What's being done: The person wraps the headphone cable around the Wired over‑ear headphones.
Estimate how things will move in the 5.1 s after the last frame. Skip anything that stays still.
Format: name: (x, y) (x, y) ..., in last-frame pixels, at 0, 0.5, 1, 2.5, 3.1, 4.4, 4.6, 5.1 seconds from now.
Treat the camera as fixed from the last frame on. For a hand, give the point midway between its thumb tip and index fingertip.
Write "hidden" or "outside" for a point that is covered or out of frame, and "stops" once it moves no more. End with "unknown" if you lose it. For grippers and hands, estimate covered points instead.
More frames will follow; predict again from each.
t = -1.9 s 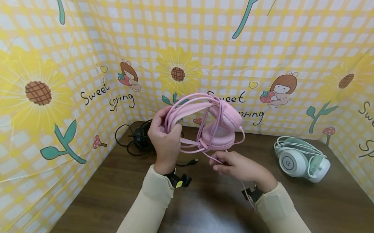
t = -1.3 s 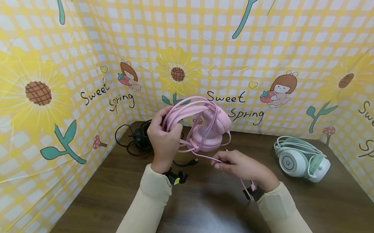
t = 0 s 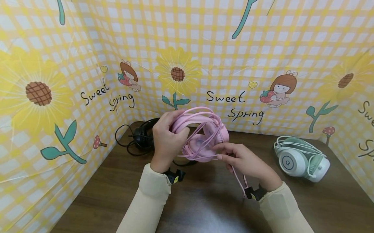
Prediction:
pink over-ear headphones with cable: (202, 134) (203, 137) (203, 143) (207, 151) (207, 155) (211, 164) (211, 166) (212, 168)
left hand: (178, 119) (181, 120) (187, 124) (189, 129) (190, 132) (188, 131) (188, 132) (184, 133)
right hand: (208, 153) (212, 149) (216, 154) (227, 151) (230, 151) (235, 154) stops

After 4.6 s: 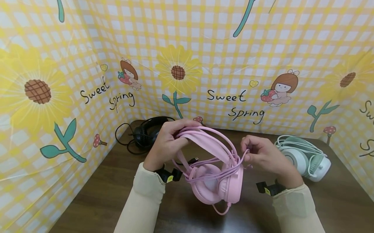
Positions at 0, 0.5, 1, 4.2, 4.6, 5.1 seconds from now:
pink over-ear headphones with cable: (212, 166) (213, 168) (220, 170) (231, 130) (224, 125) (218, 122)
left hand: (189, 131) (184, 132) (190, 133) (180, 116) (175, 114) (171, 112)
right hand: (235, 156) (235, 153) (235, 153) (220, 150) (213, 152) (211, 157)

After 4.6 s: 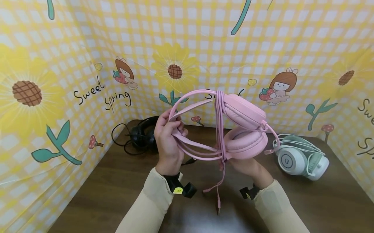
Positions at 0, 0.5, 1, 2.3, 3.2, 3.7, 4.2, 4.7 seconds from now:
pink over-ear headphones with cable: (222, 126) (216, 123) (213, 122) (206, 121) (204, 127) (205, 131) (208, 137) (208, 145)
left hand: (172, 116) (167, 114) (167, 114) (169, 114) (174, 115) (181, 117) (185, 120) (191, 125)
right hand: (211, 154) (209, 158) (205, 162) (203, 167) (206, 167) (209, 165) (215, 160) (218, 157)

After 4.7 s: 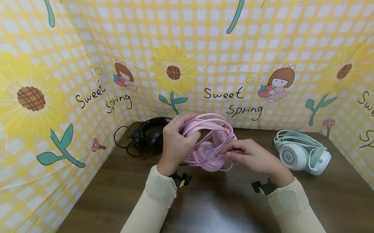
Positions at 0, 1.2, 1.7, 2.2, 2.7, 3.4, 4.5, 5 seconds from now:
pink over-ear headphones with cable: (207, 142) (208, 152) (210, 154) (212, 156) (216, 159) (215, 163) (223, 170) (229, 165)
left hand: (190, 123) (194, 127) (195, 127) (196, 127) (197, 126) (196, 129) (194, 140) (167, 137)
right hand: (218, 155) (221, 153) (221, 149) (222, 134) (223, 141) (222, 145) (226, 151) (233, 147)

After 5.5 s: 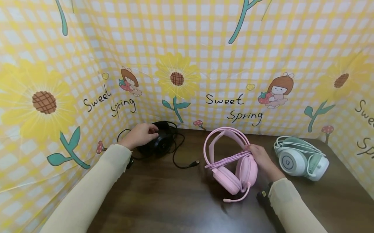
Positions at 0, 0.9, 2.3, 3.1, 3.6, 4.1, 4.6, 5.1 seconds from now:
pink over-ear headphones with cable: (231, 162) (225, 148) (230, 142) (235, 153) (251, 163) (258, 170) (251, 167) (251, 167)
black over-ear headphones with cable: (157, 141) (157, 141) (156, 137) (154, 142) (160, 145) (167, 145) (174, 144) (185, 147)
left hand: (153, 132) (139, 126) (141, 132) (137, 131) (137, 130) (140, 127) (147, 127) (157, 126)
right hand: (238, 148) (242, 142) (239, 143) (239, 143) (241, 145) (244, 146) stops

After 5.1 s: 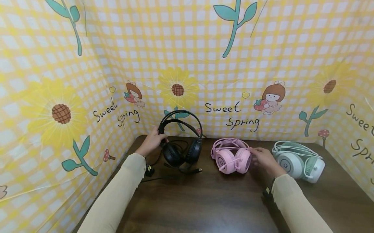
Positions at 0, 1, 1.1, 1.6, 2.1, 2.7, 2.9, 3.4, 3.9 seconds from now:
black over-ear headphones with cable: (181, 141) (197, 146) (199, 146) (204, 145) (207, 140) (203, 140) (207, 140) (213, 144) (218, 153)
left hand: (159, 133) (175, 136) (176, 136) (181, 135) (184, 132) (179, 129) (183, 129) (187, 128) (193, 135)
right hand: (243, 149) (238, 144) (237, 143) (227, 139) (225, 131) (213, 142) (216, 138) (226, 139) (229, 143)

